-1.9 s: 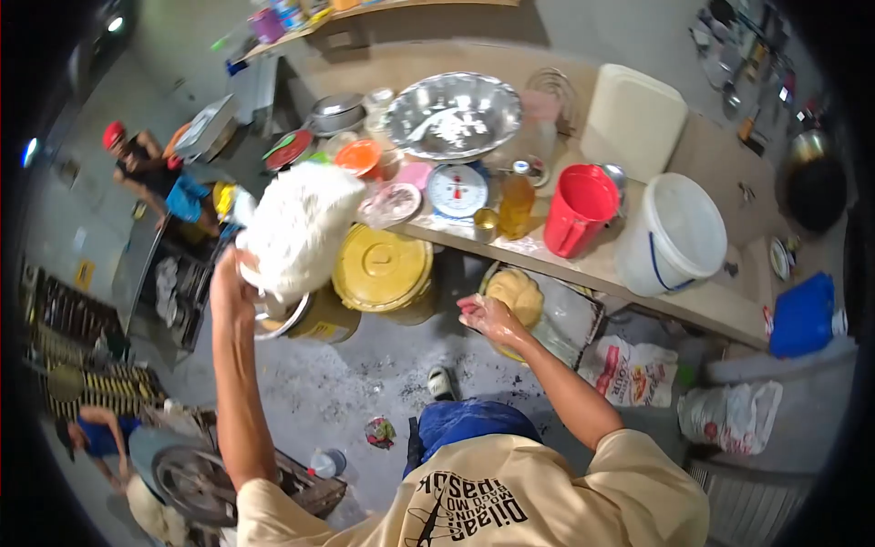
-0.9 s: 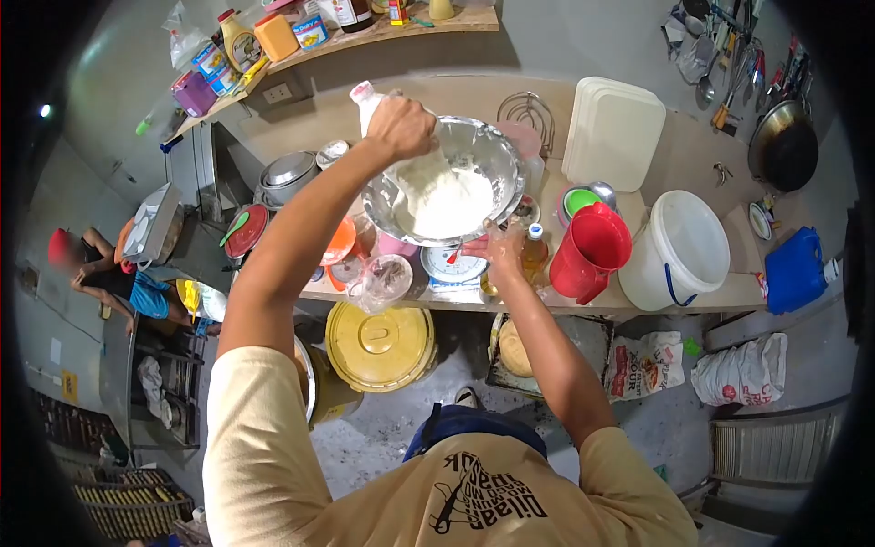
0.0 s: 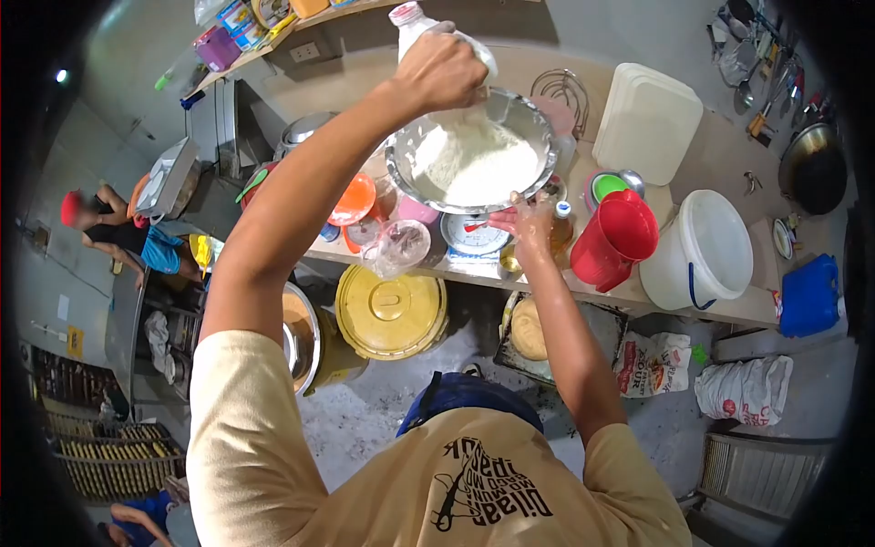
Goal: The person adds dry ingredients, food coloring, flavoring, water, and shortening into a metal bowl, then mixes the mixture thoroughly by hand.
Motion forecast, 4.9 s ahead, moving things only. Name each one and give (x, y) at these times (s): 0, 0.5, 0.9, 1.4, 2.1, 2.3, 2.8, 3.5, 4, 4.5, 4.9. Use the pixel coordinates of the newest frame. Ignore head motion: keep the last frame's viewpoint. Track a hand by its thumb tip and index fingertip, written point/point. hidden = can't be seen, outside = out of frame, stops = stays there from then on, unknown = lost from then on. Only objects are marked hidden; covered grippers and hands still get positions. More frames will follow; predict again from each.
white plastic jug scoop: (446, 66) (447, 53) (379, 134) (381, 391) (482, 154) (481, 156) (461, 135) (449, 147) (417, 514) outside outside
left hand: (480, 94)/(458, 79) (485, 82)/(460, 65) (340, 117)/(312, 142) (334, 420)/(343, 422) (484, 114)/(447, 120) (486, 117)/(450, 126) (441, 101)/(409, 126) (390, 216)/(401, 209) (424, 544)/(427, 540) outside outside
right hand: (512, 192)/(523, 188) (515, 189)/(527, 185) (528, 258)/(526, 246) (543, 373)/(539, 372) (650, 423)/(649, 423) (638, 477)/(638, 483) (642, 430)/(639, 427) (626, 429)/(621, 431) (585, 399)/(584, 398) (471, 464)/(472, 459) (422, 515)/(421, 505)

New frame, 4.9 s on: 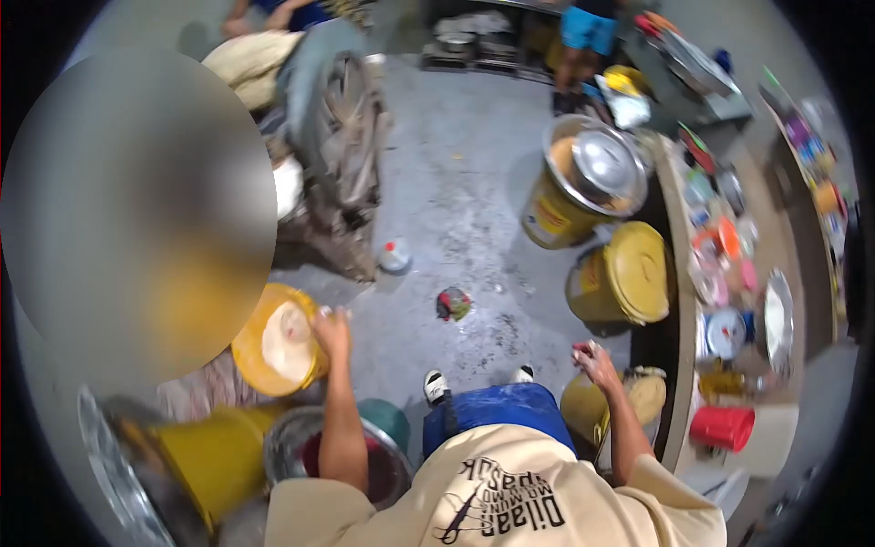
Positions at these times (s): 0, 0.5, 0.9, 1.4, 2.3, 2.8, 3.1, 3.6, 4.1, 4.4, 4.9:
large metal basin of brown sugar: (596, 167) (596, 167) (596, 167) (596, 167) (634, 228) (643, 265) (646, 270) stops
metal pot with lid: (604, 164) (604, 164) (604, 164) (604, 164) (636, 232) (647, 280) (651, 287) (649, 299) stops
round yellow bucket lid: hidden hidden hidden hidden (613, 183) (613, 183) (613, 183) (613, 183) (608, 179) (607, 177) (614, 164)
left hand: (343, 311)/(330, 313) (508, 297)/(499, 292) (553, 258)/(548, 257) (576, 179)/(572, 176) (597, 209)/(598, 202) (613, 253)/(611, 251) (622, 255)/(617, 258) (595, 202)/(591, 204) (575, 187)/(571, 187) (574, 185)/(571, 186) (582, 171)/(582, 169)
right hand: (578, 354)/(577, 349) (625, 331)/(623, 329) (625, 319)/(624, 319) (632, 240)/(630, 244) (640, 282)/(640, 281) (649, 331)/(650, 330) (658, 339)/(657, 337) (645, 341)/(644, 346) (642, 245)/(649, 247) (636, 219)/(639, 220) (612, 183)/(612, 181)

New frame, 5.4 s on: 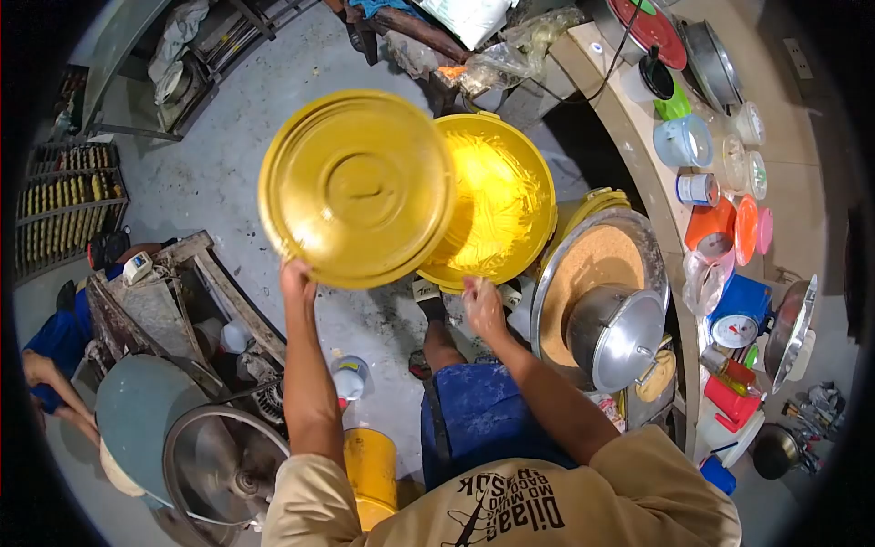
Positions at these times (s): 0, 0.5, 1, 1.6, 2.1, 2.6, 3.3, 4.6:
large metal basin of brown sugar: (600, 301) (600, 301) (600, 301) (600, 301) (600, 301) (600, 301) (597, 302) (484, 199)
metal pot with lid: (619, 338) (619, 338) (619, 338) (619, 338) (619, 338) (619, 338) (615, 336) (512, 228)
round yellow bucket lid: (357, 189) (316, 307) (326, 305) (337, 296) (332, 307) (392, 246) (483, 210) hidden
small lump of yellow shortening: hidden hidden hidden hidden (427, 261) (493, 293) (583, 428) (602, 422)
left hand: (304, 265)/(299, 242) (318, 400)/(312, 390) (318, 394)/(312, 376) (315, 384)/(310, 364) (310, 392)/(305, 374) (348, 316)/(347, 298) (550, 316)/(542, 312) (384, 218)/(377, 215)
right hand: (471, 280)/(470, 275) (425, 252)/(427, 250) (421, 257)/(426, 260) (421, 256)/(421, 254) (419, 266)/(426, 265) (494, 282)/(495, 282) (585, 415)/(582, 412) (609, 414)/(609, 409)

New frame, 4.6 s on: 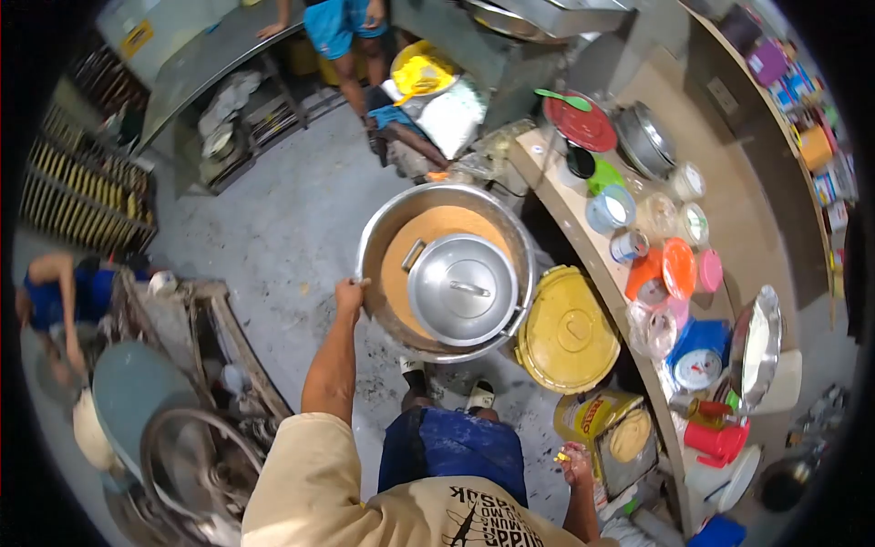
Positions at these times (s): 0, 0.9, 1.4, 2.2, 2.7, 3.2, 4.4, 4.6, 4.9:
metal pot with lid: (462, 289) (448, 302) stops
small lump of yellow shortening: (562, 457) (470, 445) outside hidden hidden hidden hidden hidden hidden
left hand: (370, 280)/(366, 279) outside outside outside stops
right hand: (568, 448)/(568, 445) (462, 446)/(458, 447) outside outside outside outside outside outside outside

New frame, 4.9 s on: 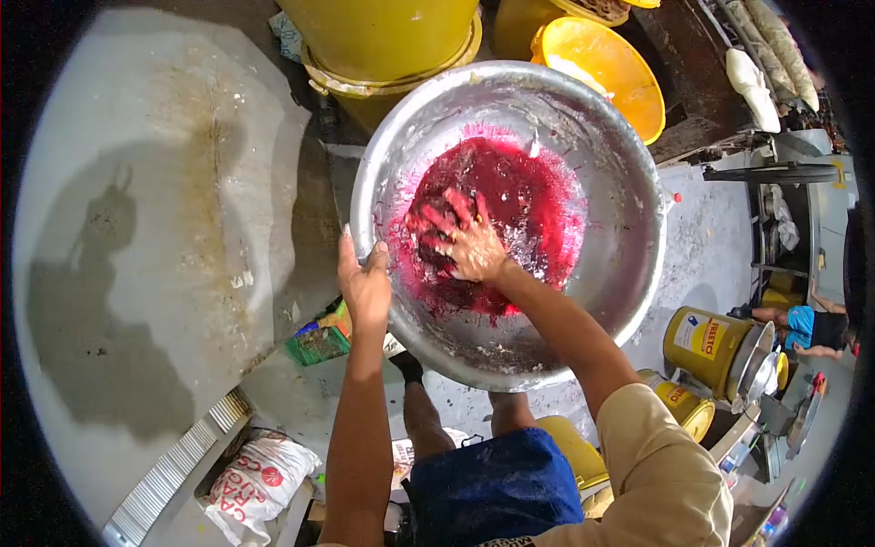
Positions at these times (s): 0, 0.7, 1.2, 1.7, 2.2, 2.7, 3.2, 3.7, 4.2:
right hand: (450, 266)/(419, 235) (512, 259)/(532, 229) (467, 234)/(470, 217) (414, 208)/(430, 176) (477, 206)/(496, 204) (506, 226)/(506, 206) (504, 253)/(516, 212) (469, 280)/(463, 271) (520, 251)/(538, 214)

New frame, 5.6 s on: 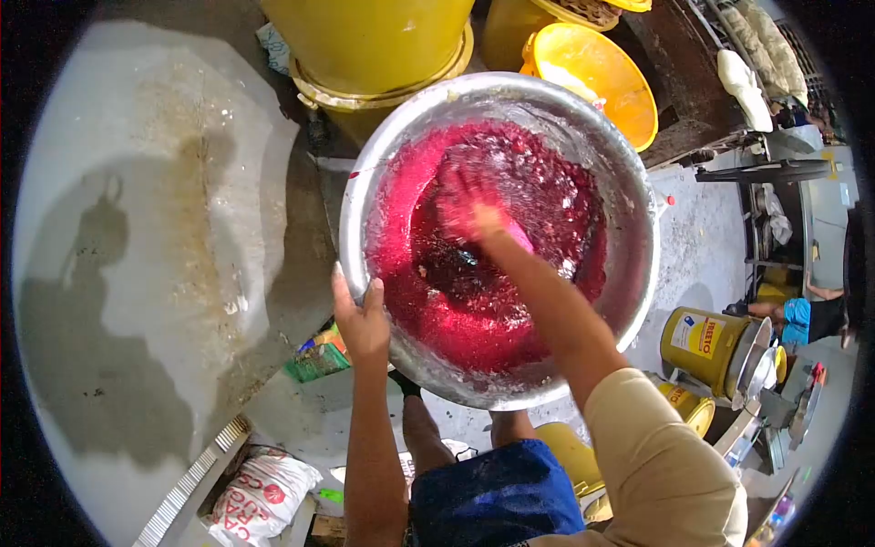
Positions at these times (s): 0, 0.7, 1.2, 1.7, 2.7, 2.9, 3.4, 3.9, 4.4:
left hand: (376, 281)/(346, 262) (379, 282)/(351, 261) (378, 280)/(352, 260) (380, 281)/(353, 261) (384, 298)/(346, 270) (383, 302)/(341, 267) (378, 321)/(363, 282) (374, 317)/(385, 326) (376, 313)/(379, 324)
right hand: (450, 233)/(448, 198) (438, 194)/(462, 156) (506, 268)/(506, 256) (460, 255)/(445, 236) (466, 303)/(453, 271) (516, 251)/(511, 221) (492, 272)/(491, 234) (479, 311)/(465, 288) (455, 293)/(438, 267)

